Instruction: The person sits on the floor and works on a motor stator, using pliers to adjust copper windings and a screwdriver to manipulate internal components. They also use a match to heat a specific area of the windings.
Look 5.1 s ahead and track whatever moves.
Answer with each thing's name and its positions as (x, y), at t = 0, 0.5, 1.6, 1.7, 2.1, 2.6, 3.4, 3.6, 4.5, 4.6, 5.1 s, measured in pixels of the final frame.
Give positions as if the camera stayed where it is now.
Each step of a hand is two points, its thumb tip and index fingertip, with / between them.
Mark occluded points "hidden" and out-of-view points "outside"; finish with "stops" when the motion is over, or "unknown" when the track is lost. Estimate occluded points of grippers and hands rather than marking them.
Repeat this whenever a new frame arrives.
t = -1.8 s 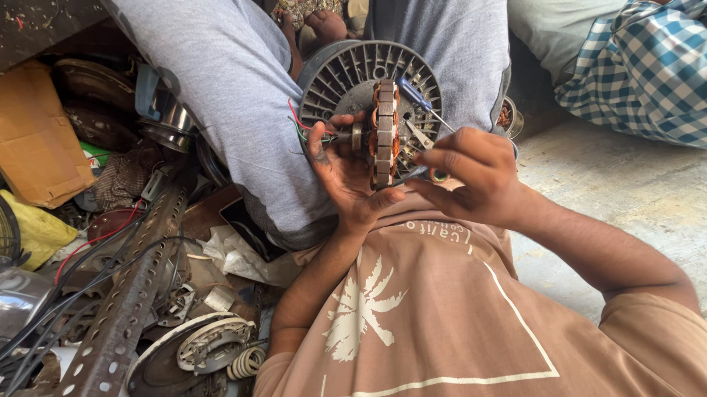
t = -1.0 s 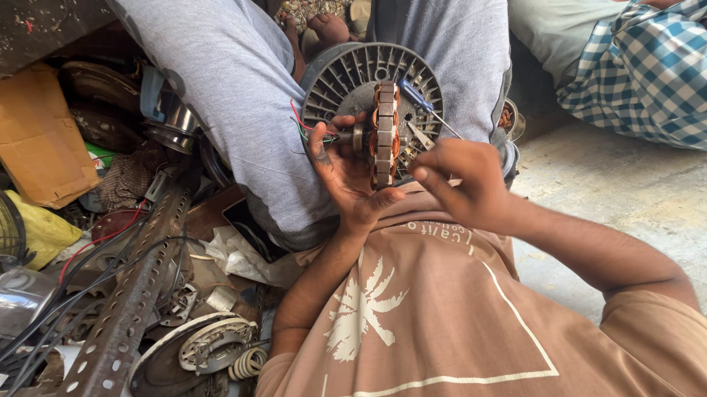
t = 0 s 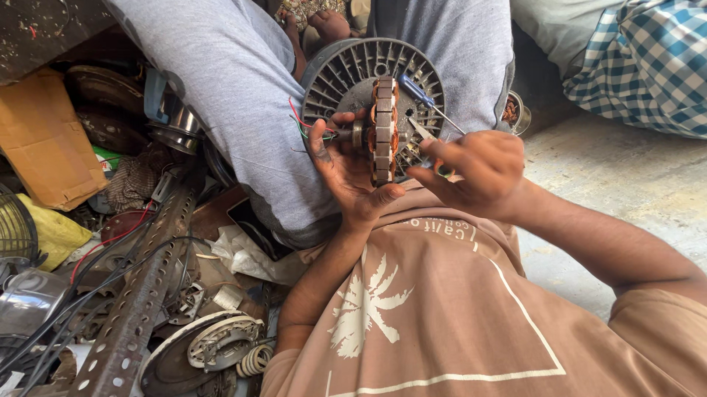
orange-handled scissors: (432, 147) (432, 147) (432, 147) (432, 147) (438, 151) (451, 221) (436, 215) (432, 226) (430, 212) (428, 211) (432, 152)
right hand: (414, 167)/(432, 146) (434, 167)/(416, 155) (433, 158)/(430, 159) (446, 151)/(441, 153) (439, 183)/(446, 141) (455, 249)/(438, 224) (444, 254)/(425, 226) (439, 264)/(425, 237) (436, 253)/(425, 229) (434, 251)/(424, 227) (438, 180)/(444, 161)

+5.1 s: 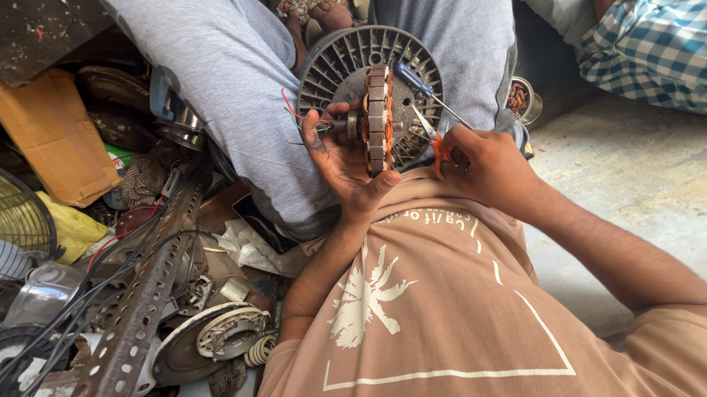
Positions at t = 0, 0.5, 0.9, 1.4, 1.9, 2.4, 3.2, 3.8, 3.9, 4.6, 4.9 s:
motor stator with copper windings: (377, 120) (404, 119) (387, 109) (393, 106) (376, 104) (385, 101) (381, 103) (377, 104) stops
left hand: (395, 182)/(310, 112) (405, 166)/(317, 80) (359, 142)/(332, 28) (373, 139)/(330, 71) (372, 140)/(364, 134) (385, 130)/(387, 123) (391, 144)/(376, 133) (383, 138)/(373, 127) (383, 137)/(374, 128) (381, 134)/(380, 131) (380, 133)/(380, 134)
right hand: (441, 169)/(448, 150) (445, 124)/(448, 89) (412, 114)/(422, 85) (438, 109)/(453, 83) (392, 132)/(399, 121) (399, 135)/(408, 123) (400, 137)/(408, 126) (388, 130)/(395, 118) (387, 131)/(394, 119) (385, 133)/(377, 117) (382, 135)/(372, 121)

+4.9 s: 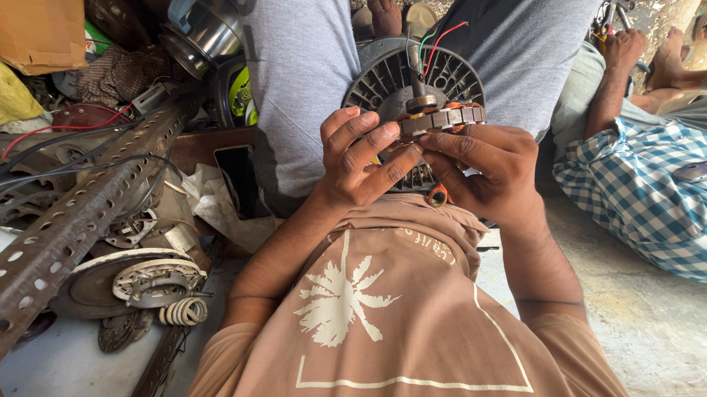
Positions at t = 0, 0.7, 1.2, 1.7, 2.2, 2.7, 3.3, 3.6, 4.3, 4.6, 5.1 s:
motor stator with copper windings: (431, 122) (428, 121) (433, 126) (432, 123) (434, 122) (438, 120) (435, 122) (416, 126) (408, 126) stops
left hand: (416, 149)/(419, 150) (405, 145)/(405, 143) (399, 145)/(399, 145) (391, 151)/(389, 157) (394, 150)/(387, 155) (393, 149)/(382, 148) (393, 166)/(370, 133) (400, 155)/(373, 124) (404, 141)/(377, 112) (404, 138)/(379, 109) (401, 151)/(377, 114)
right hand: (425, 153)/(427, 137) (421, 160)/(428, 142) (431, 164)/(437, 144) (427, 173)/(420, 149) (425, 171)/(414, 143) (423, 169)/(415, 147) (421, 167)/(419, 140) (447, 137)/(457, 125) (409, 137)/(421, 137) (413, 139)/(428, 139) (414, 148)/(429, 137)

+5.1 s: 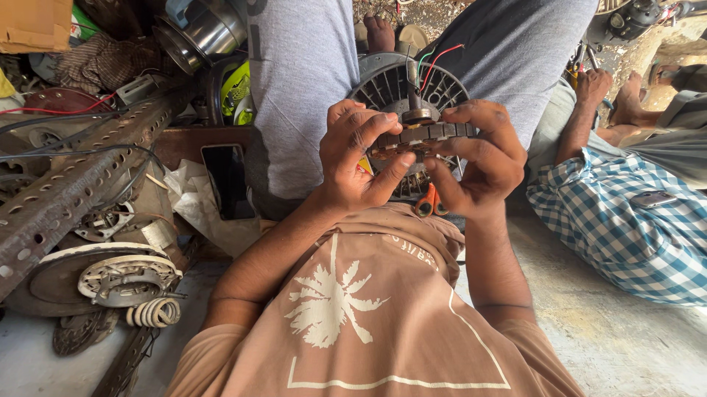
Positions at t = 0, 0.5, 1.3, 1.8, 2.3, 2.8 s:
blue-handled screwdriver: hidden hidden hidden (476, 211) (443, 212) (441, 212)
left hand: (410, 156)/(393, 117) (419, 151)/(399, 119) (418, 146)/(394, 108) stops
right hand: (422, 154)/(438, 145) (444, 151)/(459, 139) (457, 175)/(469, 138) (461, 198)/(490, 208) (430, 187)/(440, 203) (432, 188)/(437, 204)

